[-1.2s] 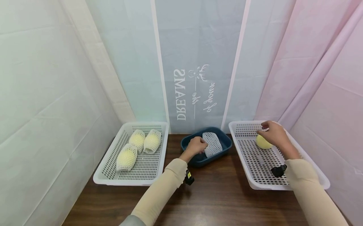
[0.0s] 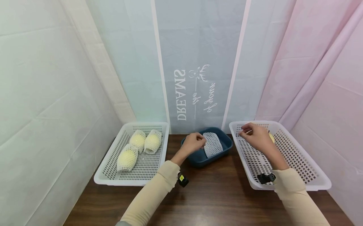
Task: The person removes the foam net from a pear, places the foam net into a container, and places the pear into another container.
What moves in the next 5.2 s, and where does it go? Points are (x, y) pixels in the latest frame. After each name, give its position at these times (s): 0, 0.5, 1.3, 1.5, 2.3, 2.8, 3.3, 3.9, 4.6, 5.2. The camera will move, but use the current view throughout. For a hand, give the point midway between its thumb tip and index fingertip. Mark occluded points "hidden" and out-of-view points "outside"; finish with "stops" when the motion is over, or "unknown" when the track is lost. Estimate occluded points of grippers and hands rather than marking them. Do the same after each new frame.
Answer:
left hand: (209, 141) (207, 139) (199, 138) (197, 138) (188, 136) (183, 135) (177, 133) (170, 131) (165, 130) (161, 133)
right hand: (244, 131) (235, 134) (217, 138) (213, 140) (201, 144) (193, 143) (187, 144) (178, 146) (173, 148) (169, 150)

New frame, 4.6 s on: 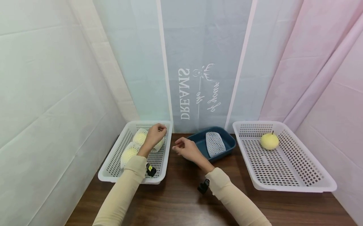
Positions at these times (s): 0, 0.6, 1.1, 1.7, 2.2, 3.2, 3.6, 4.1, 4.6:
yellow pear: (158, 142) (158, 142) (158, 139) (158, 139) (159, 139) (162, 138) (162, 138) (162, 136) (161, 134)
white foam net: (158, 144) (158, 144) (158, 141) (159, 140) (159, 140) (162, 140) (162, 140) (162, 138) (161, 136)
left hand: (168, 129) (164, 132) (159, 133) (160, 135) (161, 136) (162, 138) (162, 138) (161, 137) (160, 134)
right hand: (176, 147) (172, 149) (170, 148) stops

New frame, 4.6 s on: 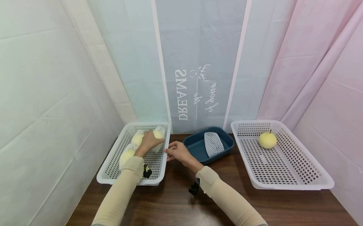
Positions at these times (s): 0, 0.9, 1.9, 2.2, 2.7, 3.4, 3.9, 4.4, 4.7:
yellow pear: (158, 136) (159, 132) (165, 129) (167, 128) (170, 128) (176, 128) (180, 128) (184, 131) (186, 133)
white foam net: (158, 137) (160, 134) (166, 130) (168, 130) (172, 130) (177, 129) (181, 130) (185, 132) (187, 134)
left hand: (159, 135) (161, 132) (169, 128) (171, 128) (175, 128) (181, 127) (183, 127) (187, 130) (189, 131)
right hand: (167, 150) (169, 148) (174, 135) (176, 134) (180, 133) (185, 131) (191, 131) (195, 134) (197, 136)

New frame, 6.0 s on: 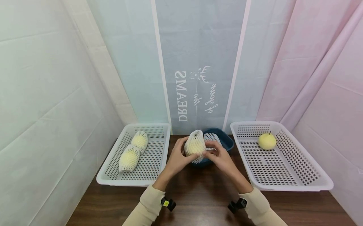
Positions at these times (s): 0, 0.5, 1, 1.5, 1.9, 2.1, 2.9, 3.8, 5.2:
yellow pear: (195, 148) (196, 154) (197, 159) (197, 165) (197, 169) (197, 171) (197, 175) stops
white foam net: (195, 147) (196, 153) (197, 158) (197, 164) (197, 168) (197, 171) (197, 174) (198, 176) (198, 178)
left hand: (198, 145) (200, 152) (199, 158) (200, 166) (200, 169) (201, 171) (202, 176) stops
right hand: (206, 148) (207, 156) (208, 161) (208, 167) (207, 171) (207, 173) (208, 179) (207, 163) (202, 175)

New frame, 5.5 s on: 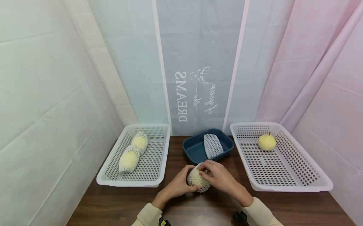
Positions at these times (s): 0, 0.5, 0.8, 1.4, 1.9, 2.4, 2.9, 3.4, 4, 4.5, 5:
yellow pear: (198, 178) (198, 178) (198, 178) (198, 179) (199, 179) (199, 178) (201, 174) (202, 173) (202, 171) (203, 169) (204, 168)
right hand: (202, 174) (200, 180) (200, 180) (200, 181) (200, 181) (200, 180) (201, 177) (201, 175) (201, 173) (201, 172) (203, 170)

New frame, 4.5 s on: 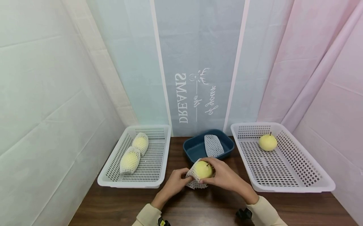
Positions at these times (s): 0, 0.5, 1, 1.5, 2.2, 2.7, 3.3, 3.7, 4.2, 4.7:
yellow pear: (204, 170) (205, 168) (206, 166) (207, 163) (211, 158) (215, 152) (220, 148) (223, 145) (226, 142) (231, 138)
white foam net: (195, 176) (195, 177) (196, 177) (197, 175) (197, 173) (198, 170) (198, 167) (199, 165) (201, 160) (202, 156)
left hand: (198, 178) (198, 178) (198, 178) (198, 177) (197, 175) (196, 173) (197, 171) (198, 168) (200, 163) (200, 161)
right hand: (202, 172) (204, 170) (205, 168) (207, 164) (211, 158) (217, 153) (222, 148) (225, 146) (228, 142) (233, 137)

